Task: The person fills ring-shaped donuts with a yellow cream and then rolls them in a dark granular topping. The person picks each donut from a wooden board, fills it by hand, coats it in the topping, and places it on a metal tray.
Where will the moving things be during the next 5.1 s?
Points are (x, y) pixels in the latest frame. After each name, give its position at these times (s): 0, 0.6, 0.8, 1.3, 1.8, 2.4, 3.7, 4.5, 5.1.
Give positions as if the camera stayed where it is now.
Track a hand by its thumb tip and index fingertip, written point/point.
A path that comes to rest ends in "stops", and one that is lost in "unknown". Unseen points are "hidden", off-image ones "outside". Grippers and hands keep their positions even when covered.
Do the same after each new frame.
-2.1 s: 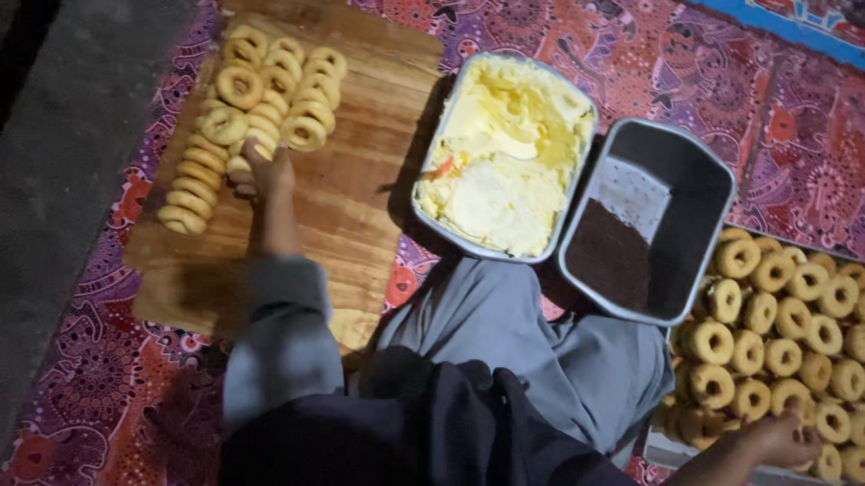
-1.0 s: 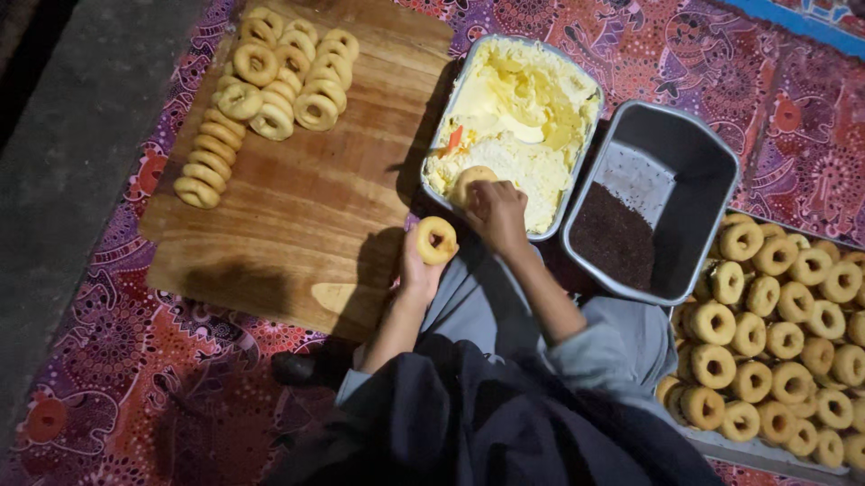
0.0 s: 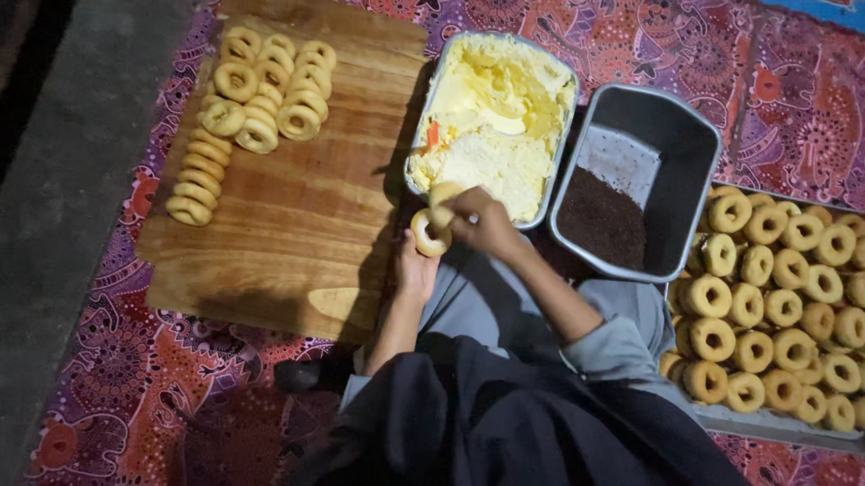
ring donut: (428, 234) (529, 225) (598, 219) (590, 218) (640, 220) (826, 364) hidden hidden hidden
ring donut: (445, 204) (614, 207) (626, 235) (665, 229) (671, 220) (843, 357) hidden (840, 357) (840, 357)
ring donut: (188, 211) (188, 211) (188, 211) (188, 211) (188, 211) hidden (261, 234) (510, 304) (438, 271)
ring donut: (195, 194) (195, 194) (195, 194) (195, 194) (195, 194) hidden (263, 225) (551, 341) (459, 278)
left hand: (406, 231)/(423, 218) (517, 219)/(529, 212) (601, 225)/(590, 219) (576, 210)/(589, 211) (619, 209)/(626, 210) (430, 223)/(435, 219) (258, 234)/(235, 247) (484, 271)/(523, 271) (427, 266)/(428, 255)
right hand: (454, 225)/(450, 213) (606, 213)/(613, 205) (628, 235)/(630, 225) (670, 244)/(672, 224) (685, 227)/(674, 215) (855, 361)/(845, 361) (615, 236)/(616, 233) (554, 308)/(526, 301) (469, 283)/(471, 259)

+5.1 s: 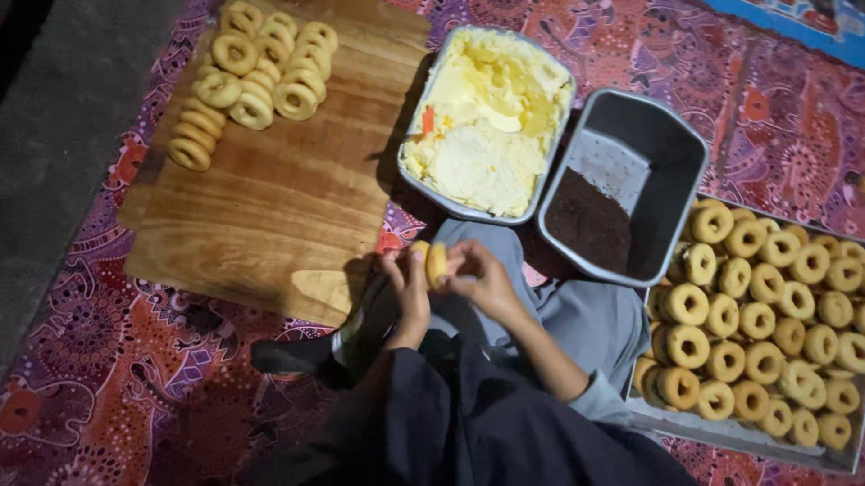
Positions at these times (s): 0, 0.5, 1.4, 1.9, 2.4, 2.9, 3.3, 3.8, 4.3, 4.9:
ring donut: (419, 259) (405, 229) (420, 226) (497, 223) (617, 209) (633, 213) (735, 278) (814, 424) hidden hidden
ring donut: (438, 266) (409, 202) (470, 172) (519, 207) (634, 227) (647, 204) (694, 272) (787, 418) (776, 409) (787, 412)
left hand: (409, 255)/(411, 245) (390, 229)/(412, 222) (398, 230)/(418, 217) (461, 223)/(479, 215) (569, 233)/(570, 216) (577, 208)/(594, 208) (603, 229)/(601, 219) (487, 250)/(464, 211) (496, 281)/(500, 249) (334, 281)/(304, 277)
right hand: (448, 273)/(453, 250) (436, 229)/(429, 211) (458, 209)/(456, 194) (516, 232)/(518, 218) (632, 236)/(626, 225) (637, 230)/(652, 219) (692, 286)/(674, 279) (798, 421)/(788, 413) (794, 427)/(778, 418) (801, 418)/(781, 402)

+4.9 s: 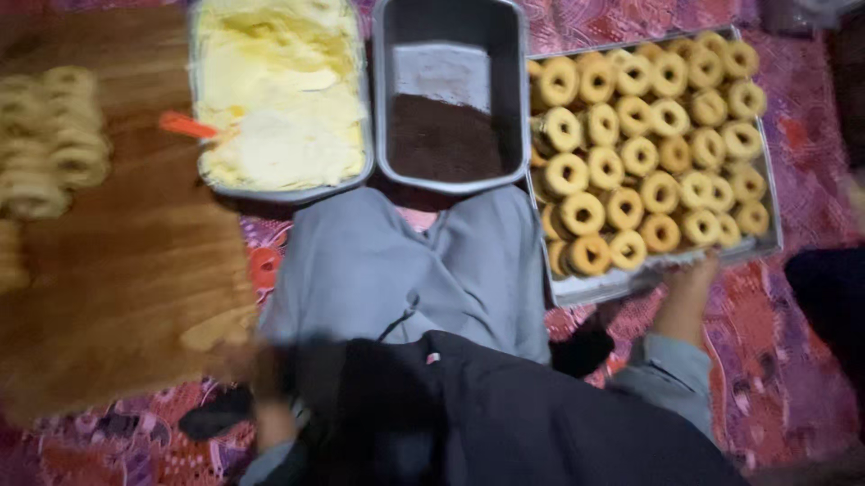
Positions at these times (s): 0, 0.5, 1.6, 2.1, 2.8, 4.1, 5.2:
wooden board: (111, 229) (111, 229) (116, 381) (110, 367) stops
ring donut: (78, 165) (78, 165) (78, 165) (123, 344) (284, 262) (285, 228) (379, 196)
ring donut: (77, 143) (77, 143) (77, 143) (125, 330) (292, 253) (277, 154) (420, 120)
left hand: (234, 322)/(202, 334) (201, 326)/(202, 330) (143, 413)/(129, 426) (127, 310)/(99, 330) (242, 271)/(264, 247) (249, 247)/(261, 223) (356, 194)/(367, 180)
right hand: (707, 222)/(688, 216) (706, 264)/(699, 270) (616, 169)/(615, 165) (483, 156)/(486, 148) (300, 262)/(293, 244) (283, 198)/(266, 183) (418, 139)/(423, 125)

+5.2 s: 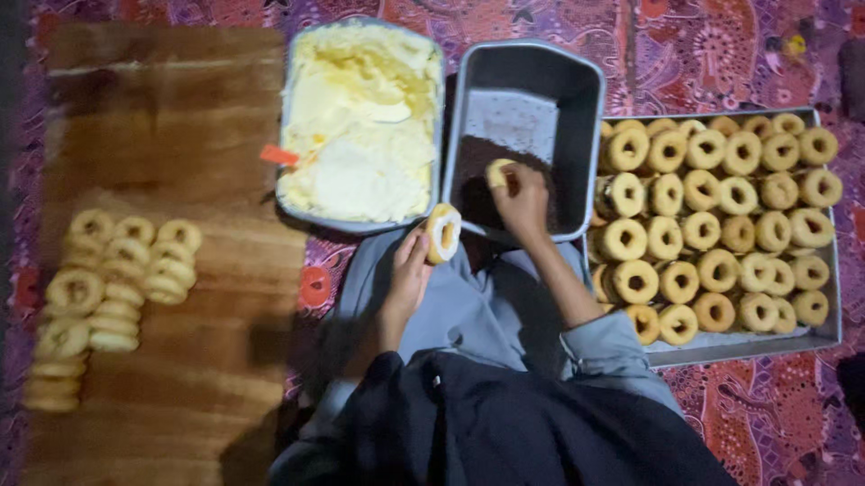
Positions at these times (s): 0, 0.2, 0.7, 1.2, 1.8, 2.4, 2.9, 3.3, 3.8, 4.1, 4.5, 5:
ring donut: (442, 234) (493, 188) (497, 190) (512, 182) (803, 273) hidden hidden hidden hidden hidden hidden hidden
ring donut: (501, 174) (526, 192) (555, 188) (527, 161) (820, 262) (791, 254) (784, 256) (778, 258) (770, 261) stops
ring donut: (62, 337) (62, 337) (62, 337) (62, 337) (62, 337) (62, 337) (61, 332) (62, 284) (275, 257) (296, 282) (312, 275) (306, 258)
ring donut: (74, 292) (74, 292) (74, 292) (74, 292) (74, 292) (74, 292) (74, 292) (74, 270) (309, 247) (322, 268) (328, 267) (332, 189)
left hand: (425, 232)/(436, 219) (492, 199)/(485, 196) (483, 185)/(492, 186) (494, 173)/(514, 166) (406, 227)/(408, 213) (253, 308)/(252, 304) (67, 325)/(53, 362) (91, 271)/(45, 296) (297, 254)/(277, 239) (286, 267)/(302, 253) (297, 264)/(320, 247) (290, 259)/(311, 239)
right hand: (491, 188)/(499, 175) (529, 187)/(534, 182) (568, 191)/(560, 173) (550, 169)/(556, 153) (829, 260)/(819, 253) (812, 251)/(823, 249) (715, 214)/(740, 200) (676, 202)/(702, 183) (371, 282)/(355, 265) (337, 281)/(337, 255) (330, 272)/(320, 260) (333, 221)/(327, 206)

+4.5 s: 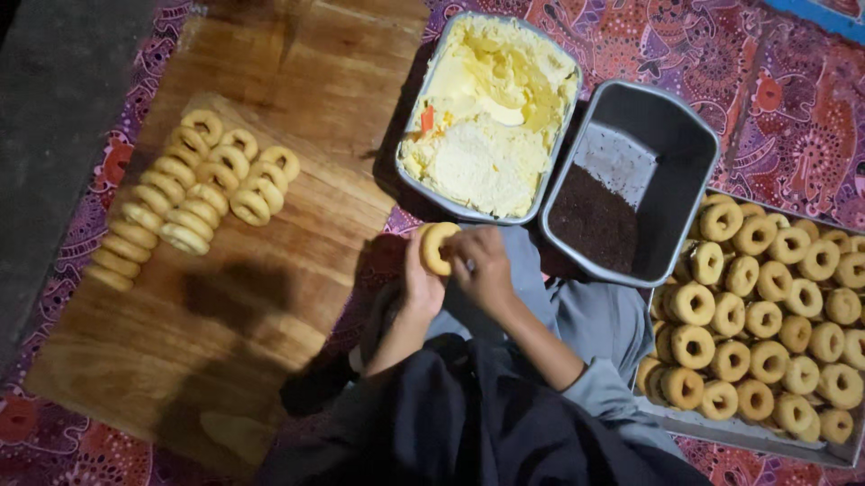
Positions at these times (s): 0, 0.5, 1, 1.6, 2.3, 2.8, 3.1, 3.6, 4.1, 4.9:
ring donut: (437, 248) (422, 229) (433, 227) (435, 227) (483, 227) (622, 226) (622, 217) (669, 234) (840, 427) hidden
ring donut: (459, 246) (479, 175) (449, 196) (477, 205) (505, 204) (654, 244) (675, 235) (666, 229) (831, 423) (832, 428)
left hand: (409, 232)/(433, 223) (393, 225)/(416, 212) (405, 222)/(426, 210) (406, 225)/(425, 210) (452, 225)/(469, 213) (595, 234)/(595, 228) (590, 214)/(596, 217) (604, 217)/(610, 217) (426, 218)/(427, 208) (284, 206)/(231, 185)
right hand: (452, 251)/(450, 236) (462, 204)/(463, 188) (459, 219)/(453, 204) (474, 237)/(463, 225) (517, 230)/(512, 216) (668, 254)/(663, 237) (676, 248)/(681, 232) (672, 242)/(665, 231) (843, 420)/(840, 408) (770, 343)/(789, 345)

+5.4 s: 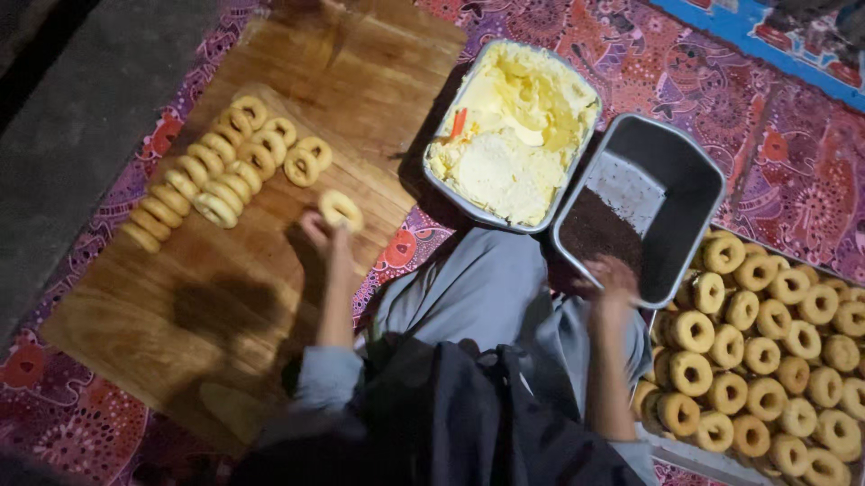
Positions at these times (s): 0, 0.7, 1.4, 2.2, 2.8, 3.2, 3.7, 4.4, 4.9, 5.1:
ring donut: (337, 216) (525, 297) (457, 270) (448, 231) (446, 232) (446, 230) (497, 242) (621, 244) (609, 240) (655, 254)
ring donut: (342, 208) (538, 304) (523, 274) (485, 183) (493, 191) (496, 195) (522, 222) (672, 267) (665, 234) (677, 250)
left hand: (343, 221)/(324, 218) (497, 274)/(497, 261) (460, 268)/(469, 257) (424, 221)/(449, 214) (422, 226)/(442, 216) (424, 225)/(440, 215) (479, 233)/(492, 226) (603, 247)/(601, 245) (593, 229)/(610, 228) (616, 236)/(625, 238)
right hand: (604, 267)/(600, 263) (527, 294)/(522, 282) (525, 272)/(521, 253) (479, 208)/(479, 195) (476, 209)/(480, 196) (482, 209)/(484, 195) (532, 242)/(535, 222) (682, 278)/(681, 265) (655, 245)/(675, 233) (678, 260)/(671, 250)

